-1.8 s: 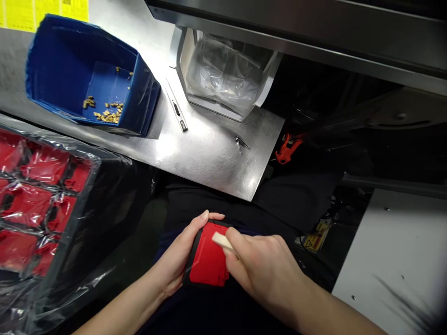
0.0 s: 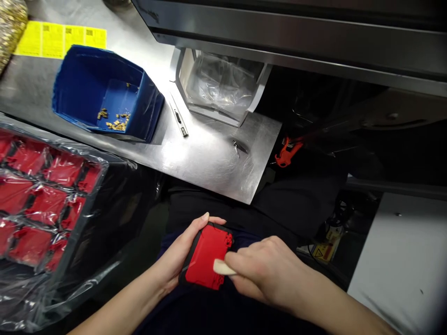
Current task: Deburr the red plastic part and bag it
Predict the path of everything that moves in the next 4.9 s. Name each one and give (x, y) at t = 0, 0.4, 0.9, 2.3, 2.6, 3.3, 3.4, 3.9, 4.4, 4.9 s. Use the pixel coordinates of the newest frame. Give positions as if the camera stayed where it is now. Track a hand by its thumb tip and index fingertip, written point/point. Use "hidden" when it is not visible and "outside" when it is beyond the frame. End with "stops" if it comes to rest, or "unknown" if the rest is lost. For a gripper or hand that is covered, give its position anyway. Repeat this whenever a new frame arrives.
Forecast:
red and black plastic part: (207, 257) (208, 252) (201, 249) (189, 223) (189, 224) (192, 230) (192, 230) (184, 219) (215, 236) (193, 226)
beige half-round pad: (223, 268) (217, 267) (213, 241) (201, 157) stops
orange air blow gun: (288, 152) (288, 152) (288, 152) (281, 164) (286, 203) (234, 233) (245, 237) (262, 226) (247, 219) (282, 169)
left hand: (209, 212)/(223, 222) (211, 210)/(225, 221) (199, 205)/(215, 212) (173, 200)/(189, 194) (174, 205)/(188, 197) (184, 221)/(194, 200) (198, 249)/(200, 200) (163, 213)/(180, 186) (219, 257)/(225, 199) (180, 205)/(194, 195)
right hand: (230, 270)/(234, 271) (229, 270)/(235, 268) (221, 253)/(223, 247) (290, 160)/(279, 154) (290, 199)/(281, 197) (247, 235)/(256, 234) (254, 243)/(269, 240) (261, 237)/(284, 232) (259, 226)/(278, 229) (289, 162)/(281, 153)

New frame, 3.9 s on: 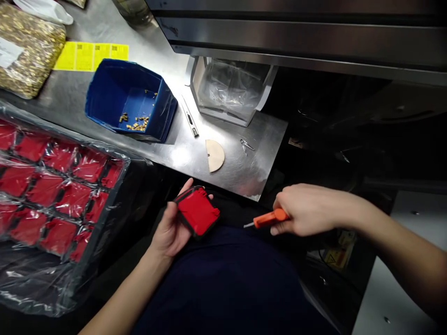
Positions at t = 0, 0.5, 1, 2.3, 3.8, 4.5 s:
red and black plastic part: (198, 211) (227, 227) (206, 219) (245, 177) stops
orange air blow gun: (272, 218) (258, 210) (290, 166) (293, 150) stops
small clear plastic bag: hidden hidden hidden hidden (263, 136) (267, 172)
left hand: (179, 203)/(193, 182) (230, 249)/(236, 191) (194, 198)/(205, 190) (237, 123)/(237, 125) (263, 168)/(268, 173) (249, 171)/(252, 173)
right hand: (271, 229)/(294, 225) (269, 219)/(288, 221) (296, 160)/(289, 152) (319, 167)/(315, 165) (253, 187)/(255, 162) (283, 185)/(291, 203)

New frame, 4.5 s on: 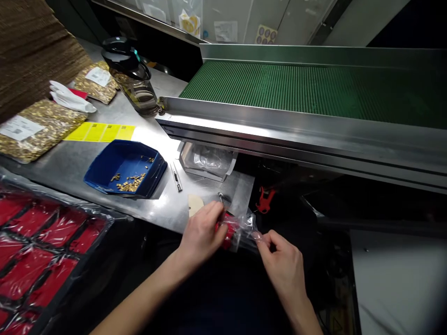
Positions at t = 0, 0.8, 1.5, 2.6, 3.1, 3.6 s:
red and black plastic part: (228, 231) (228, 231) (256, 228) (254, 256) (244, 248) (242, 260)
small clear plastic bag: (241, 226) (231, 241) (221, 255) (247, 242) (243, 243) (239, 251)
right hand: (254, 237)/(263, 254) (221, 287)/(221, 279) (262, 241)/(261, 236) (253, 269)/(252, 263) unknown

